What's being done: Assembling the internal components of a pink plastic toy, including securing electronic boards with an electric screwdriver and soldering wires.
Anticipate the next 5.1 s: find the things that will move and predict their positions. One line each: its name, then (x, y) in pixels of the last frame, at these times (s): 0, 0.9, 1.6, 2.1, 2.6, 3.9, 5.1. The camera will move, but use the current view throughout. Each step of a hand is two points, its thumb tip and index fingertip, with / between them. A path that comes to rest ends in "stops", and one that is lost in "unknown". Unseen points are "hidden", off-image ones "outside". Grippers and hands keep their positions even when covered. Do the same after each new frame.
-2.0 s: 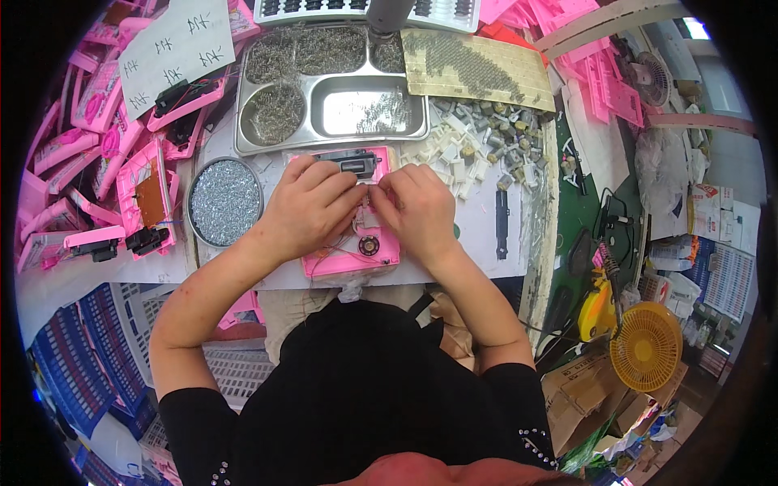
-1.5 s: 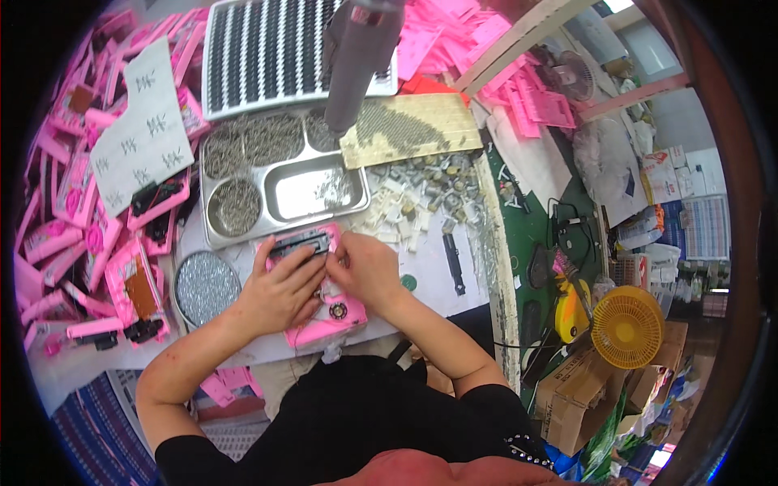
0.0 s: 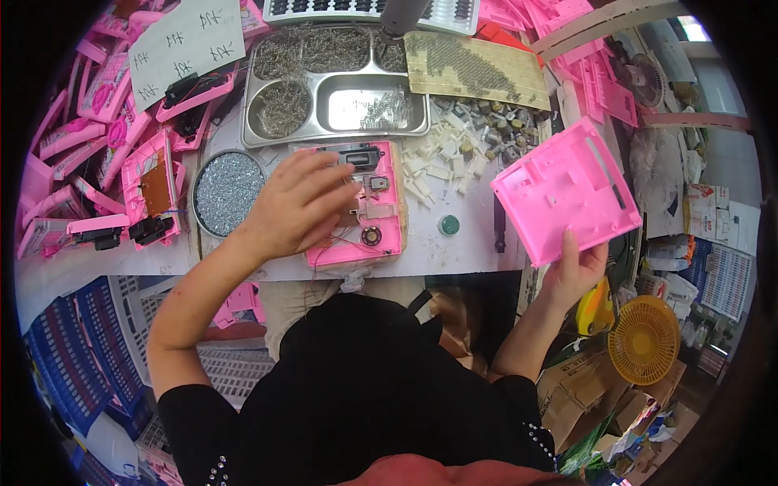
pink plastic back cover: (566, 192) (488, 147) (483, 146) (281, 115) (326, 115) (471, 192) (347, 200)
left hand: (331, 214)/(357, 180) (353, 259)/(362, 223) (343, 262)/(355, 229) (317, 192)/(309, 133) (291, 151)/(276, 104) (366, 227)/(375, 190) (319, 246)/(298, 206)
right hand: (565, 231)/(588, 215) (478, 222)/(519, 185) (473, 217)/(504, 191) (325, 212)/(319, 172) (391, 150)/(408, 88) (512, 232)/(507, 200) (383, 235)/(377, 190)

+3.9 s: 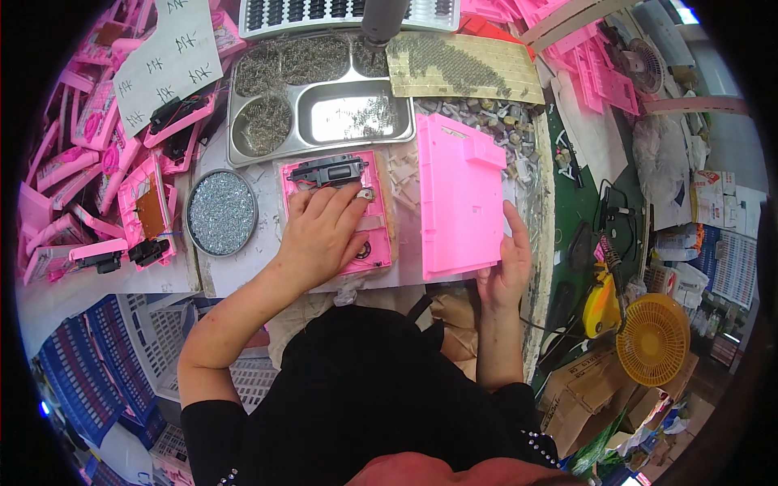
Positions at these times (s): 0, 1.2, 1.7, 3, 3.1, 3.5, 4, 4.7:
pink plastic back cover: (462, 197) (336, 213) stops
left hand: (358, 239)/(363, 201) (311, 260)/(288, 221) (246, 214)/(236, 204) (214, 217)/(211, 220) (213, 221)/(210, 222) (286, 253)/(281, 254) (299, 244)/(292, 243) (360, 214)/(346, 208)
right hand: (507, 236)/(502, 202) (374, 246)/(366, 201) (436, 79)/(456, 33) (215, 178)/(220, 175) (238, 185)/(245, 179) (375, 244)/(372, 237) (393, 232)/(385, 217) (419, 225)/(416, 214)

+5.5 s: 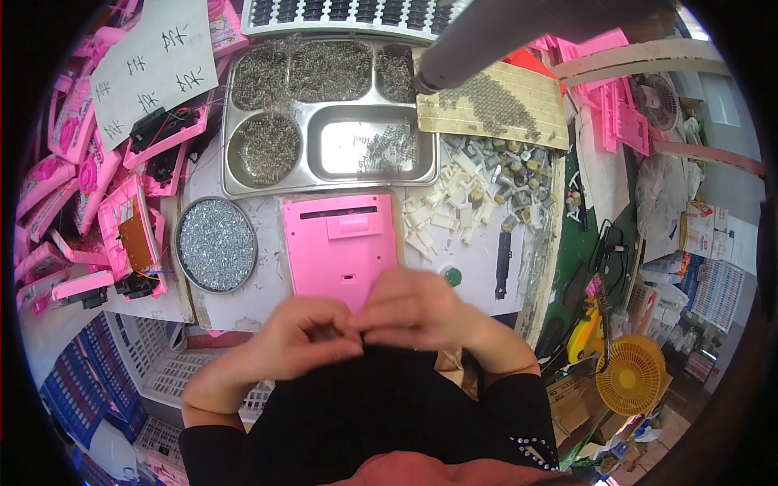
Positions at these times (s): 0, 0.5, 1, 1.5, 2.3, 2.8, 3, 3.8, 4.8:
gray electric screwdriver: (517, 30) (517, 30) (517, 30) (517, 30) (517, 30) outside (519, 42) (516, 393) (511, 372)
left hand: (352, 348)/(353, 338) (367, 357)/(367, 351) (314, 294)/(306, 302) (277, 237)/(274, 233) (300, 217)/(284, 218) (227, 236)/(217, 234) (232, 239)/(223, 234) (352, 322)/(351, 316) (217, 228)/(208, 231)
right hand: (370, 333)/(359, 320) (375, 353)/(373, 342) (374, 246)/(372, 237) (389, 197)/(387, 189) (476, 200)/(470, 184) (459, 35)/outside (403, 105)/(399, 28) (397, 418)/(417, 380) (419, 368)/(436, 346)

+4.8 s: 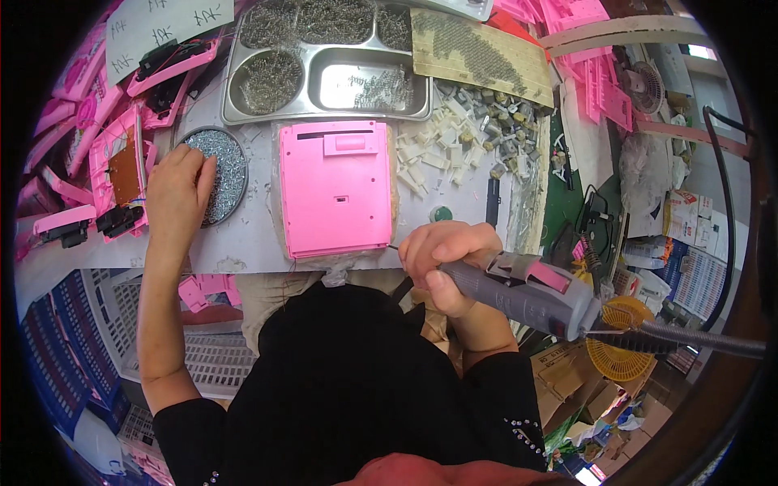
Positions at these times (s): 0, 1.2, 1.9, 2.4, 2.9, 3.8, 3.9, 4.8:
gray electric screwdriver: (517, 289) (527, 264) (555, 296) (565, 321) (562, 304) (578, 261) (575, 256) (556, 223)
left hand: (208, 164)/(199, 166) (354, 239)/(363, 225) (373, 264)/(367, 257) (375, 272)/(369, 271) (371, 294)/(370, 290) (357, 212)/(352, 203) (357, 212)/(352, 203) (347, 211)/(347, 200)
right hand: (419, 282)/(438, 251) (417, 256)/(429, 233) (476, 307)/(489, 267) (483, 336)/(496, 297) (472, 331)/(469, 280) (484, 247)/(503, 213) (482, 238)/(502, 206) (450, 224)/(464, 191)

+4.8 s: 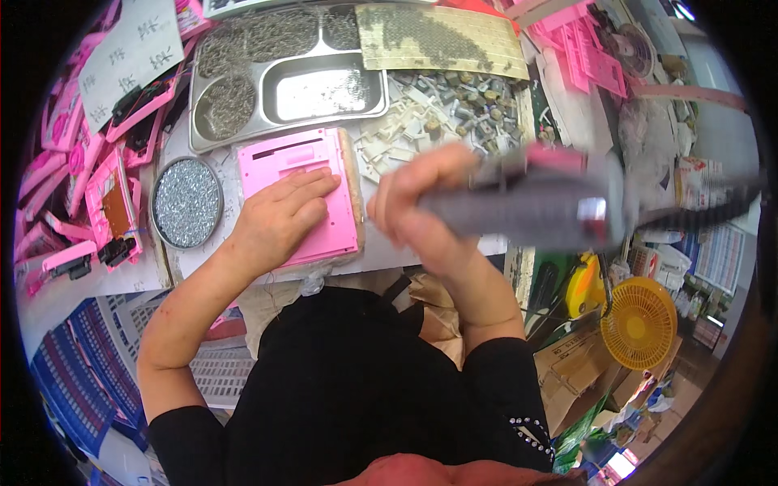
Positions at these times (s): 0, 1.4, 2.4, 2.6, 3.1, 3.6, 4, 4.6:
gray electric screwdriver: (517, 204) (491, 230) hidden hidden outside outside outside hidden
left hand: (317, 218)/(315, 207) (325, 214)/(323, 202) (275, 273)/(268, 272) (282, 277)/(273, 273) (281, 278)/(272, 275) (281, 280)/(272, 271) (301, 241)/(298, 234) (300, 248)/(298, 239)
right hand: (390, 220)/(402, 182) (370, 265)/(357, 205) (290, 251)/(251, 206) (292, 255)/(260, 212) (286, 256)/(263, 211) (298, 259)/(258, 216) (291, 254)/(246, 164) unknown

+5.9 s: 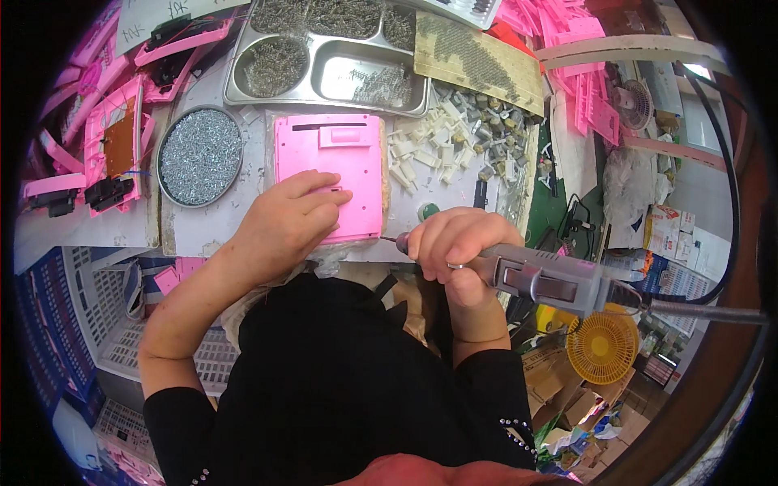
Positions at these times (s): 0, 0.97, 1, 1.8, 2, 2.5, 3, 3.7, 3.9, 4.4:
gray electric screwdriver: (529, 275) (537, 266) (542, 256) (479, 279) (478, 273) (471, 251) (484, 201) (529, 107) (529, 166) (411, 121)
left hand: (331, 225)/(322, 218) (361, 258)/(362, 256) (361, 258)/(361, 254) (339, 211)/(336, 202) (337, 213)/(339, 200) (340, 215)/(339, 204) (338, 216)/(342, 204) (339, 219)/(342, 209) (314, 200)/(309, 188) (301, 206)/(300, 200)
right hand: (439, 273)/(456, 260) (462, 293)/(482, 247) (459, 286)/(479, 236) (393, 256)/(407, 254) (386, 257)/(404, 251) (364, 230)/(385, 222) (373, 169)/(393, 172) (412, 78)/(402, 49) (398, 169)/(377, 112) (266, 135)/(290, 119)

